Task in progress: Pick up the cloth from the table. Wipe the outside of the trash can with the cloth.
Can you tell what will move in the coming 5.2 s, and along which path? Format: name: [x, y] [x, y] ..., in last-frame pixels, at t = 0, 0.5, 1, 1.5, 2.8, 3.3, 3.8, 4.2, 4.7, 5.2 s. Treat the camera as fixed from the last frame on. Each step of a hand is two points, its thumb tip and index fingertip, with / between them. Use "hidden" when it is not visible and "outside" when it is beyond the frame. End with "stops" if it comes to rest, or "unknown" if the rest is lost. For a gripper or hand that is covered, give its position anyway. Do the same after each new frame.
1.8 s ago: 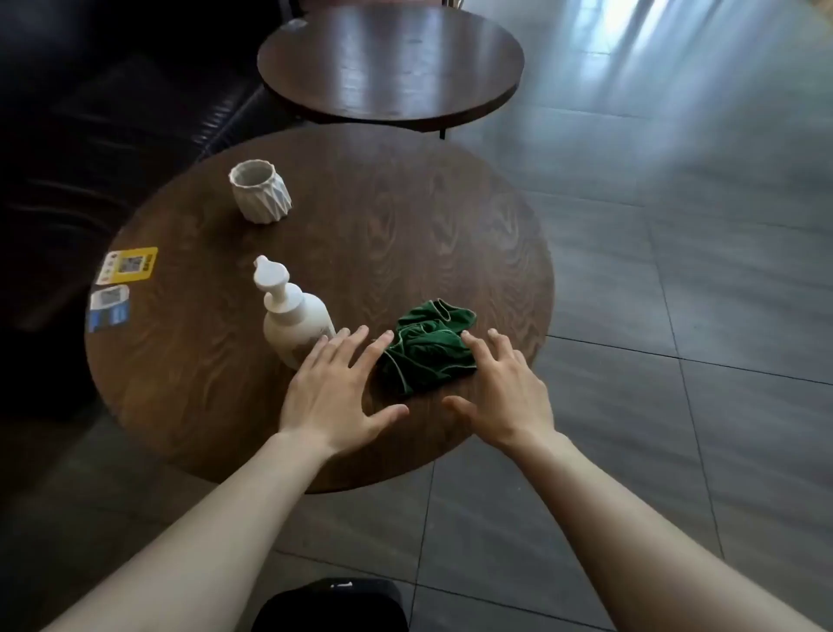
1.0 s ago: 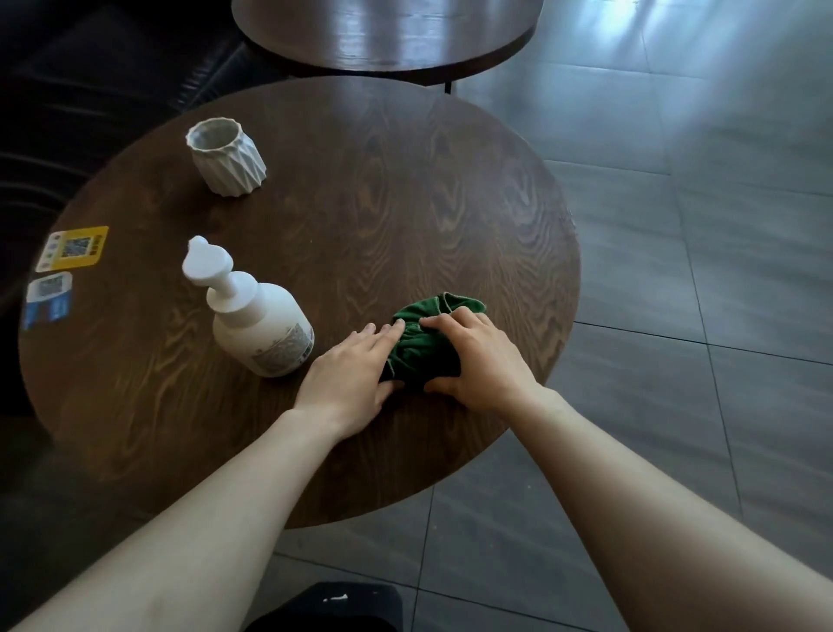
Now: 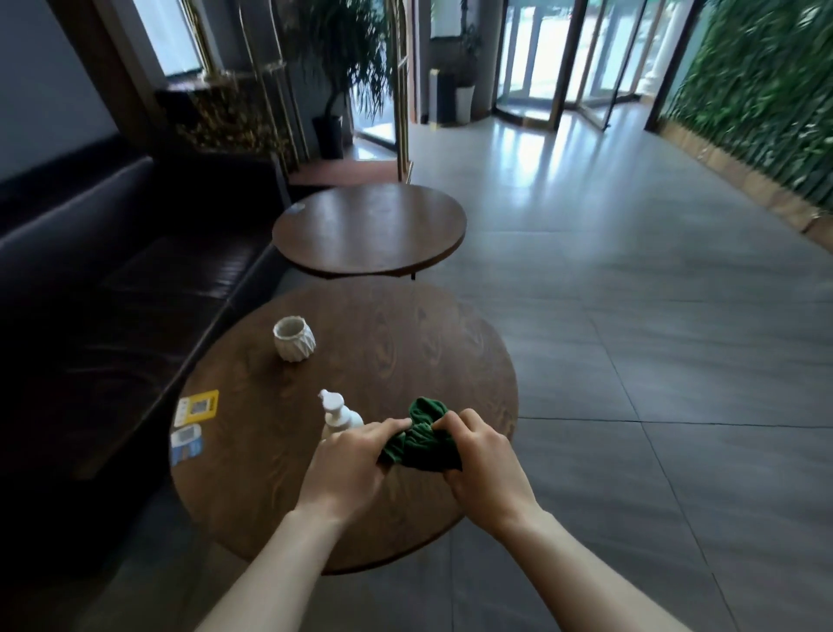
green cloth: [423, 440] [218, 584] hidden hidden outside outside outside outside outside outside
left hand: [385, 457]/[413, 415] [141, 621]/[206, 496] unknown
right hand: [453, 459]/[433, 428] [318, 600]/[292, 524] outside outside outside outside outside outside outside outside

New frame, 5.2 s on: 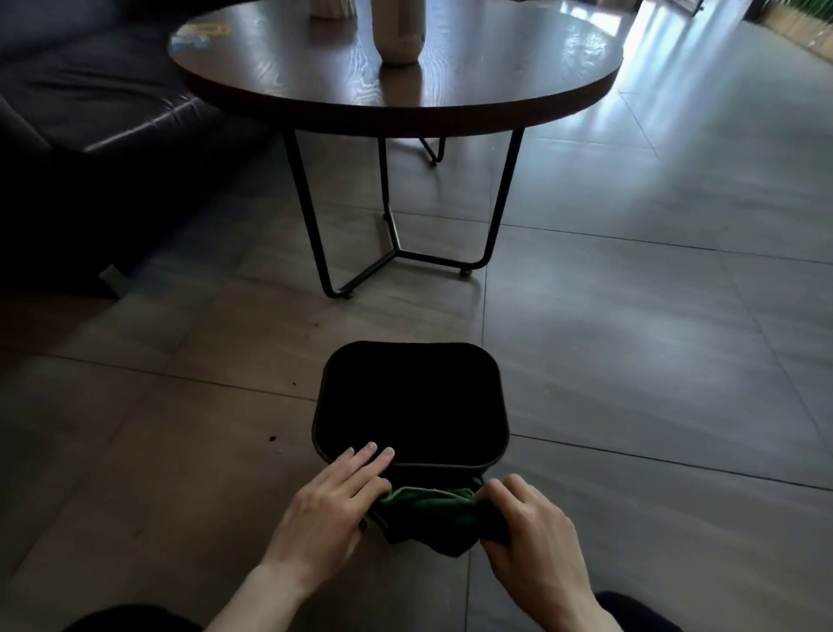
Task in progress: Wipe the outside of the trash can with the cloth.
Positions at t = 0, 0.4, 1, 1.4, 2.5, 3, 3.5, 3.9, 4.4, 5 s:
green cloth: [433, 516] [478, 510] [516, 458] [474, 417] [423, 415] [418, 466] [425, 383] [404, 474] [405, 418] [415, 492]
black trash can: [410, 417] [410, 417] [424, 474] [410, 473] [401, 455] [408, 455] [404, 461] [409, 454] stops
left hand: [346, 538]/[390, 499] [370, 490]/[390, 452] [396, 454]/[418, 431] [390, 448]/[397, 381] [366, 448]/[398, 360] [371, 454]/[397, 363] [367, 459]/[392, 361] [369, 458]/[395, 363] [369, 460]/[396, 366] [371, 467]/[397, 368]
right hand: [484, 547]/[480, 517] [485, 524]/[479, 492] [523, 471]/[518, 445] [491, 424]/[487, 395] [411, 461]/[394, 427] [398, 522]/[371, 497] [414, 414]/[416, 373] [420, 535]/[384, 504] [424, 439]/[408, 426] [433, 528]/[425, 532]

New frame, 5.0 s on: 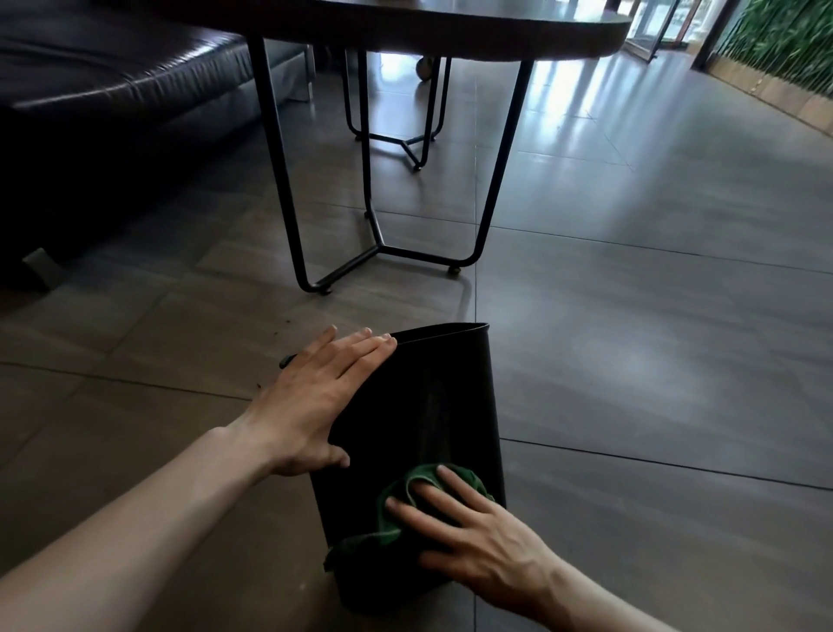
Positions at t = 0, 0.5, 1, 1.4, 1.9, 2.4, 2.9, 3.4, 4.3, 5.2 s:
green cloth: [410, 506] [412, 413] [437, 343] [399, 474] [430, 527] [416, 494] [422, 408] [445, 342] [423, 473] [483, 458]
right hand: [435, 552]/[425, 558] [414, 455]/[389, 429] [446, 380]/[438, 356] [423, 505]/[409, 505] [429, 573]/[419, 577] [430, 536]/[420, 539] [432, 453]/[419, 445] [459, 387]/[444, 364] [448, 514]/[437, 514] [490, 504]/[488, 463]

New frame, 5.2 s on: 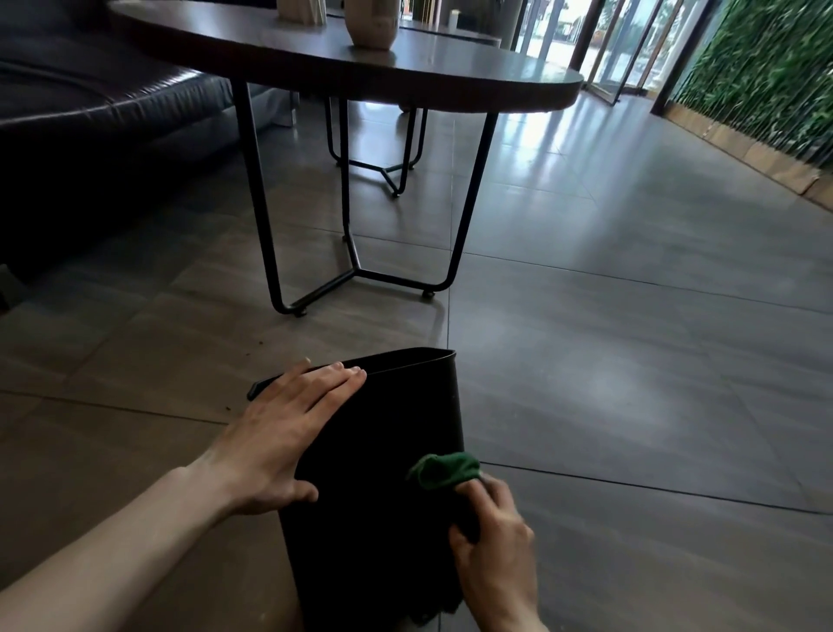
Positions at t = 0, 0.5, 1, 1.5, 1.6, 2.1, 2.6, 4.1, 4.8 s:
green cloth: [445, 480] [471, 372] [450, 409] [427, 356] [423, 353] [365, 370] [380, 443] [418, 529] [392, 467]
black trash can: [374, 489] [362, 502] [357, 499] [398, 481] [397, 482] [388, 490] [384, 500] [389, 488] [396, 511]
left hand: [324, 504]/[360, 367] [284, 508]/[341, 392] [280, 486]/[320, 377] [381, 452]/[404, 360] [376, 454]/[400, 359] [365, 432]/[380, 346] [351, 438]/[376, 347] [350, 444]/[373, 347] [358, 447]/[389, 353]
right hand: [452, 525]/[450, 485] [492, 401]/[459, 381] [452, 450]/[449, 438] [411, 392]/[414, 372] [407, 391]/[407, 369] [380, 425]/[393, 356] [407, 485]/[379, 443] [393, 601]/[348, 596] [409, 515]/[374, 490]

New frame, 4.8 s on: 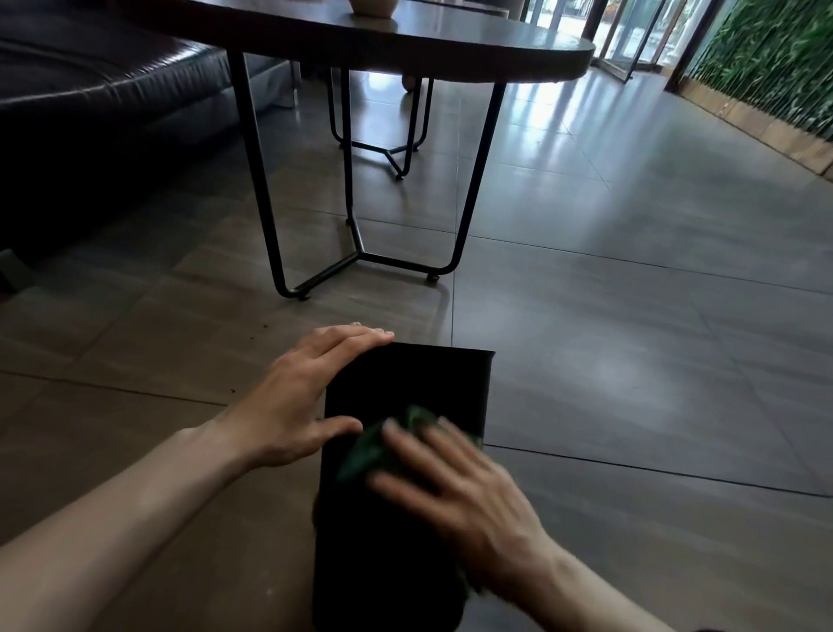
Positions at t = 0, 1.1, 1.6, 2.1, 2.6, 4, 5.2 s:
green cloth: [393, 446] [405, 402] [400, 390] [390, 405] [485, 418] [433, 376] [408, 363]
black trash can: [397, 489] [393, 481] [394, 478] [391, 478] [379, 476] [392, 456] [387, 454]
left hand: [359, 426]/[390, 332] [356, 424]/[385, 330] [355, 424]/[383, 332] [348, 421]/[377, 334] [334, 448]/[363, 347] [372, 443]/[402, 364] [334, 422]/[358, 344]
right hand: [411, 494]/[376, 469] [425, 449]/[404, 412] [426, 434]/[399, 397] [399, 459]/[369, 431] [509, 447]/[495, 408] [407, 383]/[413, 362] [419, 402]/[394, 365]

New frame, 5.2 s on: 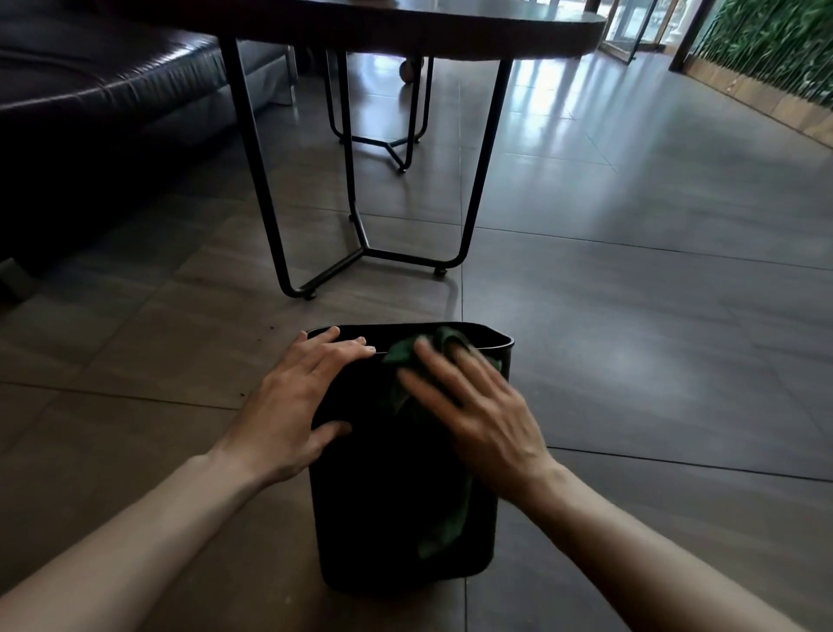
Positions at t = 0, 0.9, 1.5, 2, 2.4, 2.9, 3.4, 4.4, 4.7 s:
green cloth: [423, 362] [425, 477] [430, 486] [426, 421] [427, 374] [413, 424] [445, 469] [511, 426] [518, 428]
black trash can: [405, 459] [406, 454] [408, 457] [408, 461] [407, 461] [407, 453] [407, 451] [365, 458] [385, 447]
left hand: [348, 427]/[371, 344] [350, 430]/[369, 348] [350, 436]/[370, 353] [347, 440]/[369, 357] [346, 439]/[370, 355] [348, 429]/[369, 344] [350, 428]/[369, 345] [271, 417]/[303, 353] [369, 409]/[415, 337]
right hand: [436, 402]/[409, 364] [398, 519]/[368, 510] [402, 526]/[372, 516] [414, 464]/[386, 439] [434, 415]/[408, 383] [442, 461]/[391, 451] [437, 507]/[408, 508] [483, 401]/[466, 378] [449, 390]/[438, 364]

